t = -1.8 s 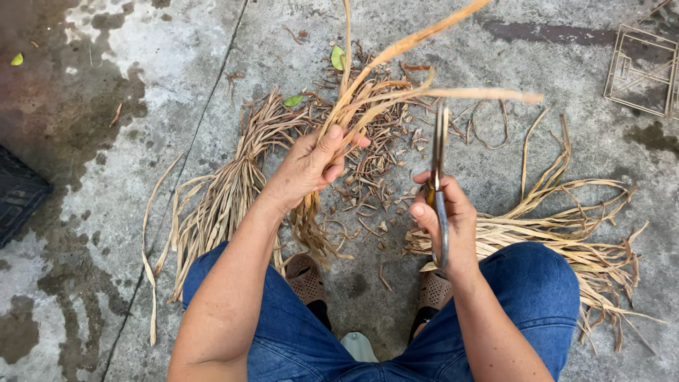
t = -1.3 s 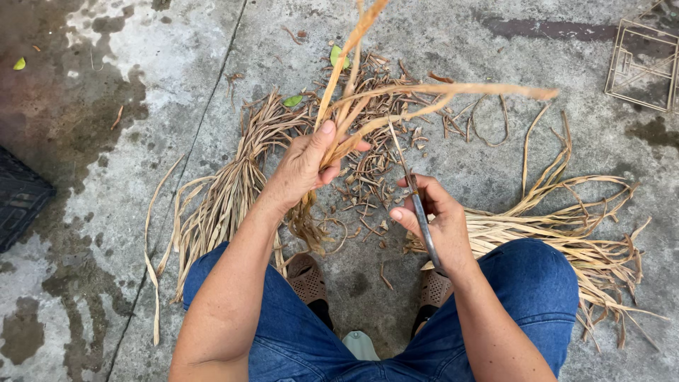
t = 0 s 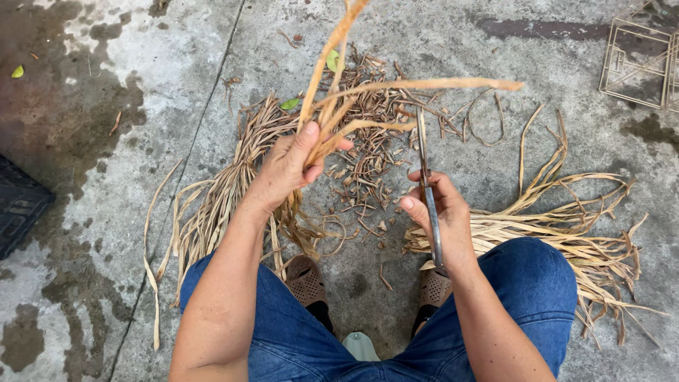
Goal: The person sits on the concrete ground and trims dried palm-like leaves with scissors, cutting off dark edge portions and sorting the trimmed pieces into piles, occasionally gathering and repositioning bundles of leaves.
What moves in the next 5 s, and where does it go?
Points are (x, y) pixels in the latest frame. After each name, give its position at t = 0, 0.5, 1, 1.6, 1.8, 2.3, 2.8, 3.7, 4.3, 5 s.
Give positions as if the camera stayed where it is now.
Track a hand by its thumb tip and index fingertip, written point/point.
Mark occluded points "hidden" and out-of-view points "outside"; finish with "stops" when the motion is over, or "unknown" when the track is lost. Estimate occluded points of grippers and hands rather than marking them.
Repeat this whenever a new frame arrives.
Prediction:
metal scissors: (426, 183) (412, 188) (444, 176) (457, 167) (473, 170) (388, 187) (409, 200) (602, 223) outside outside
handful of long thin dried leaves: (313, 133) (280, 133) (295, 147) (327, 186) (316, 175) (315, 136) (392, 183) (357, 176) (489, 166) (525, 242)
left hand: (311, 123)/(346, 150) (268, 115)/(319, 144) (290, 139)/(325, 174) (331, 174)/(346, 214) (320, 162)/(339, 195) (325, 131)/(343, 152) (383, 208)/(376, 161) (361, 197)/(357, 205) (532, 150)/(519, 148) (474, 231)/(486, 216)
right hand: (402, 199)/(412, 180) (403, 204)/(391, 188) (430, 186)/(423, 176) (441, 177)/(435, 171) (457, 172)/(452, 163) (353, 223)/(372, 187) (371, 200)/(385, 182) (609, 205)/(597, 201) outside outside

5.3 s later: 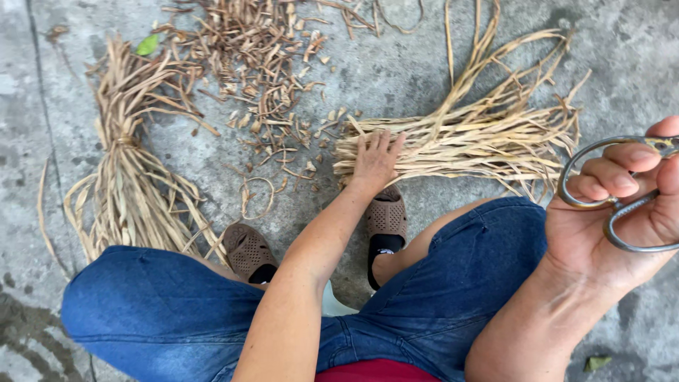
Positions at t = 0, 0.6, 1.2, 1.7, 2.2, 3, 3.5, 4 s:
metal scissors: (637, 178) (501, 118) (349, 80) (347, 82) (355, 79) (356, 83) (352, 63) (342, 80)
left hand: (397, 173)/(403, 128) (227, 121)/(213, 80) (22, 131)/(2, 99) (24, 131)/(6, 103) (30, 131)/(8, 100) (35, 134)/(16, 105) (22, 119)/(2, 89) (26, 125)/(8, 98)
right hand: (663, 178)/(653, 166) (501, 110)/(490, 105) (343, 63)/(336, 66) (343, 64)/(335, 67) (351, 64)/(343, 63) (350, 68)/(343, 64) (346, 46)/(339, 48) (334, 60)/(325, 51)

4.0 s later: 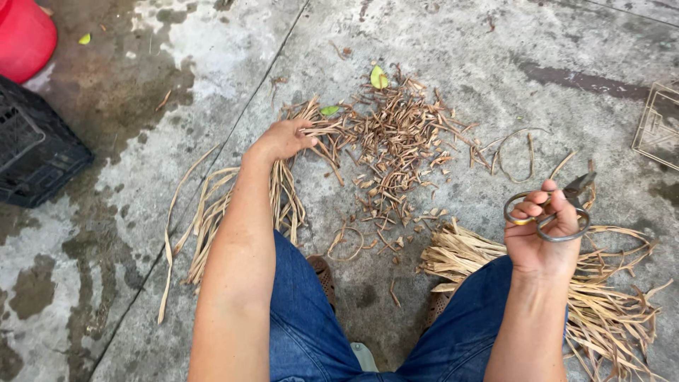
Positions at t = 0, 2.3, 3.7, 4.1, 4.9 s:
metal scissors: (557, 206) (484, 193) (262, 295) (413, 146) (468, 180)
dried leaf binding strip: (276, 160) (276, 160) (276, 160) (276, 160) (272, 143)
left hand: (319, 142)/(312, 124) (247, 72)/(263, 75) (288, 55)/(304, 57) unknown
right hand: (559, 194)/(553, 187) (469, 202)/(469, 187) (265, 282)/(256, 272) (388, 157)/(400, 143) (443, 191)/(459, 177)

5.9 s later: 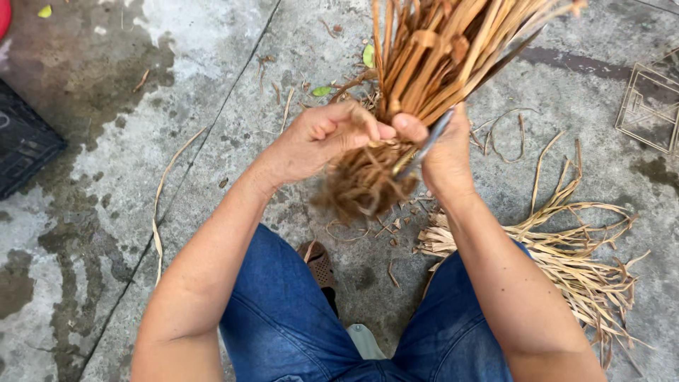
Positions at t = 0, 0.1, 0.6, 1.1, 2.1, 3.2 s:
metal scissors: (451, 115) (488, 110) (516, 111) (514, 112) (500, 123) (478, 127)
large bundle of dried leaves: (414, 106) (441, 101) (475, 106) (472, 111) (458, 121) (441, 115)
dried leaf binding strip: (384, 138) (368, 138) (439, 137) (441, 131) (419, 144) (405, 158)
left hand: (366, 138)/(373, 138) (379, 145)/(382, 150) (442, 152)/(424, 146) (437, 128)/(433, 127) (431, 164)/(415, 166) (416, 153)/(411, 163)
right hand: (401, 119)/(425, 83) (436, 105)/(460, 71) (462, 109)/(493, 86) (461, 109)/(493, 89) (453, 110)/(484, 93) (426, 120)/(460, 97)

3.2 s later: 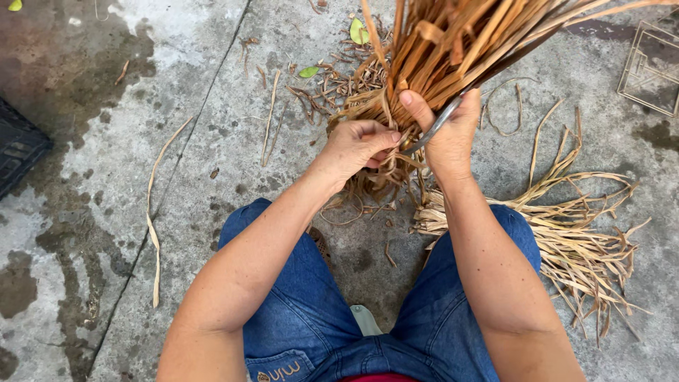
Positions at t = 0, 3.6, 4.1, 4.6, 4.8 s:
metal scissors: (458, 101) hidden hidden (498, 174) (502, 157)
large bundle of dried leaves: (419, 90) (215, 189) (229, 187) stops
handful of thick dried leaves: hidden hidden hidden (225, 146) (195, 145)
dried leaf binding strip: (387, 138) (276, 268) stops
left hand: (397, 133)/(392, 143) (154, 204)/(179, 218) (235, 180)/(221, 165) (222, 169)/(221, 171) (203, 155)/(209, 154)

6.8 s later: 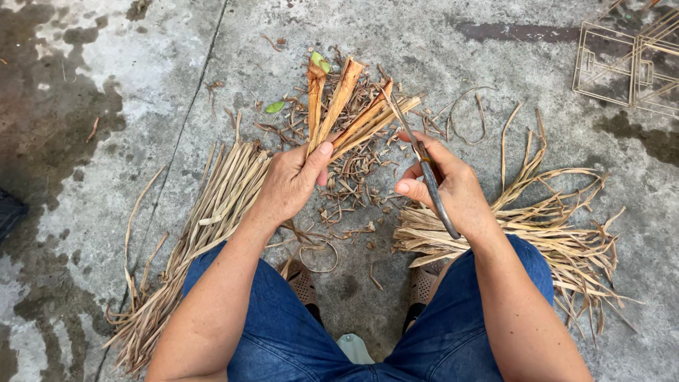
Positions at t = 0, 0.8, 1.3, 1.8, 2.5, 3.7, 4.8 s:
metal scissors: (421, 159) (428, 160) (421, 165) (420, 168) (414, 171) (405, 157) (362, 236)
handful of thick dried leaves: (324, 143) (324, 160) (329, 165) (329, 166) (338, 174) (354, 161) (318, 174)
left hand: (327, 147)/(337, 142) (331, 163)/(336, 163) (337, 173)/(331, 176) (339, 174)/(337, 165) (346, 183)/(344, 175) (363, 145)/(383, 137) (289, 96)/(309, 96)
right hand: (393, 188)/(404, 135) (401, 187)/(408, 153) (399, 192)/(411, 162) (395, 195)/(409, 148) (393, 193)/(404, 162) (368, 182)/(387, 144) (343, 247)/(344, 222)

